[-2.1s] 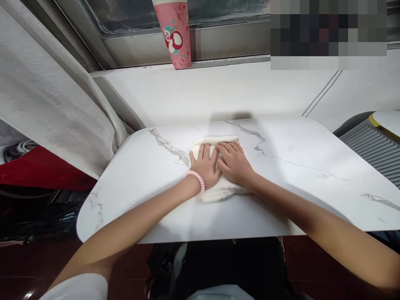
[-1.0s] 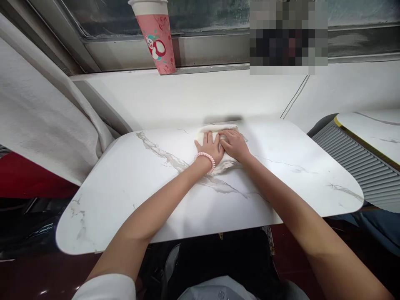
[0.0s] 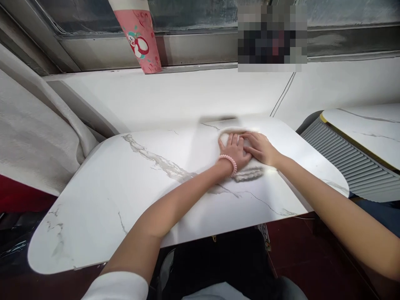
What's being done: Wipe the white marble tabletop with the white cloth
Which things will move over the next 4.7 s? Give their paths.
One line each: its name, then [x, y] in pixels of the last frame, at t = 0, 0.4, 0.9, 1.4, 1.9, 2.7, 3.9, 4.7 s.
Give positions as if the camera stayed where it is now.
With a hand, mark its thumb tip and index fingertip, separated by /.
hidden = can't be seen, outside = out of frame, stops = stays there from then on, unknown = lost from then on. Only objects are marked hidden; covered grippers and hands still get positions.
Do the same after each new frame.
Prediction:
white cloth: [244, 155] [241, 134] [257, 145] [294, 180] [295, 160] [275, 135] [300, 155] [257, 132]
left hand: [250, 150]/[242, 138] [244, 129]/[240, 123] [262, 138]/[255, 130] [301, 178]/[285, 158] [302, 156]/[289, 142] [281, 130]/[273, 122] [303, 151]/[298, 141] [261, 126]/[255, 120]
right hand: [243, 147]/[238, 138] [241, 127]/[237, 123] [260, 134]/[252, 131] [295, 169]/[283, 159] [297, 150]/[287, 143] [279, 127]/[271, 122] [300, 147]/[295, 142] [259, 122]/[254, 120]

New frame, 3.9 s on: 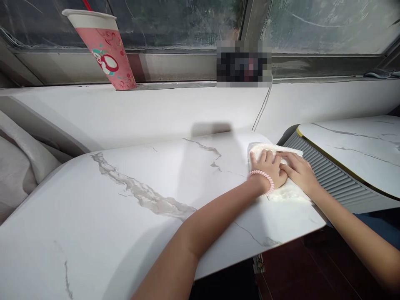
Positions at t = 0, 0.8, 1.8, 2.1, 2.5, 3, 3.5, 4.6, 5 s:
white cloth: [281, 172] [240, 147] [228, 207] [215, 179] [208, 150] [193, 159] [200, 223] [156, 160] [144, 163]
left hand: [283, 168]/[279, 157] [243, 141]/[238, 135] [235, 200]/[229, 179] [221, 173]/[219, 160] [211, 145]/[210, 138] [195, 154]/[193, 145] [200, 212]/[201, 188] [154, 153]/[157, 143] [141, 158]/[145, 148]
right hand: [280, 163]/[276, 158] [241, 138]/[236, 135] [232, 193]/[226, 180] [219, 168]/[215, 161] [210, 141]/[207, 139] [195, 150]/[192, 145] [201, 206]/[199, 188] [154, 148]/[154, 145] [142, 153]/[143, 150]

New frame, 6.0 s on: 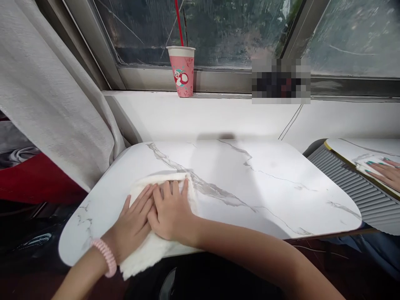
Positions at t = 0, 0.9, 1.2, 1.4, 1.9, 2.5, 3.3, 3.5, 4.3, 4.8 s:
white cloth: [156, 222] [160, 154] [153, 151] [146, 153] [126, 192] [118, 225] [157, 152] [159, 155] [156, 216] [178, 225]
left hand: [152, 213]/[162, 190] [158, 149]/[163, 144] [152, 145]/[156, 141] [145, 148]/[149, 144] [123, 188]/[126, 177] [115, 213]/[116, 197] [156, 146]/[157, 142] [158, 149]/[159, 144] [155, 208]/[154, 190] [177, 213]/[174, 194]
right hand: [151, 208]/[155, 187] [159, 145]/[161, 143] [152, 141]/[153, 141] [145, 144]/[145, 144] [124, 181]/[119, 174] [113, 206]/[107, 198] [158, 143]/[155, 142] [159, 145]/[156, 145] [155, 202]/[151, 192] [177, 207]/[170, 198]

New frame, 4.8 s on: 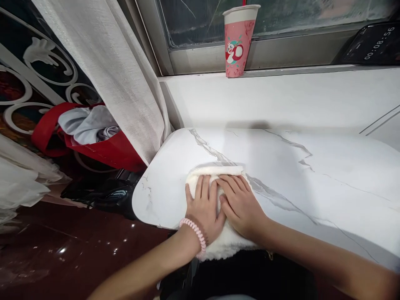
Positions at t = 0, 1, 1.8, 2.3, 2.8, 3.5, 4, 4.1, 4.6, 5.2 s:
white cloth: [221, 212] [248, 139] [262, 211] [310, 227] [283, 156] [288, 149] [314, 191] [321, 200] [350, 232] [343, 226]
left hand: [220, 201]/[215, 181] [249, 132]/[248, 128] [266, 204]/[257, 182] [313, 222]/[301, 192] [285, 152]/[281, 142] [296, 141]/[289, 135] [321, 179]/[309, 163] [331, 191]/[314, 171] [361, 223]/[332, 193] [343, 208]/[331, 185]
right hand: [223, 195]/[214, 184] [253, 130]/[246, 129] [270, 199]/[260, 185] [313, 212]/[300, 193] [285, 149]/[278, 143] [298, 139]/[288, 136] [322, 174]/[309, 165] [331, 184]/[314, 173] [353, 236]/[339, 194] [347, 219]/[333, 185]

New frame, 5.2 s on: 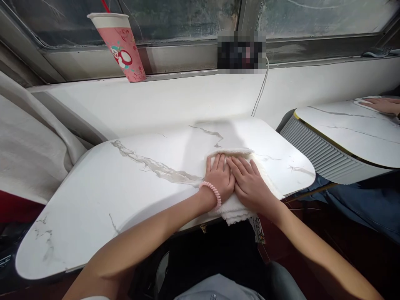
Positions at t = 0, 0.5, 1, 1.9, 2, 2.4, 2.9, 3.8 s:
white cloth: [236, 185] [242, 173] [229, 135] [243, 146] [252, 150] [286, 173] [280, 157] [247, 126]
left hand: [234, 173]/[230, 158] [241, 159]/[239, 149] [228, 125]/[228, 122] [248, 136]/[242, 130] [256, 142]/[248, 134] [294, 163]/[282, 150] [283, 146]/[275, 138] [246, 116]/[243, 115]
right hand: [236, 179]/[226, 159] [241, 167]/[238, 146] [230, 129]/[228, 120] [250, 143]/[244, 131] [258, 149]/[250, 136] [293, 170]/[285, 152] [283, 152]/[276, 139] [250, 121]/[243, 114]

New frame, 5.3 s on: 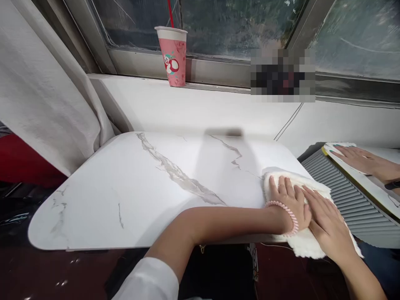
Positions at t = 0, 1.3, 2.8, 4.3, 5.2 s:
white cloth: [306, 212] [241, 150] [231, 219] [213, 152] [202, 150]
left hand: [309, 206]/[297, 186] [242, 141]/[241, 138] [247, 220]/[239, 189] [214, 147]/[214, 139] [202, 145]/[203, 137]
right hand: [306, 213]/[302, 190] [243, 145]/[240, 137] [242, 218]/[239, 192] [214, 143]/[212, 138] [202, 141]/[201, 135]

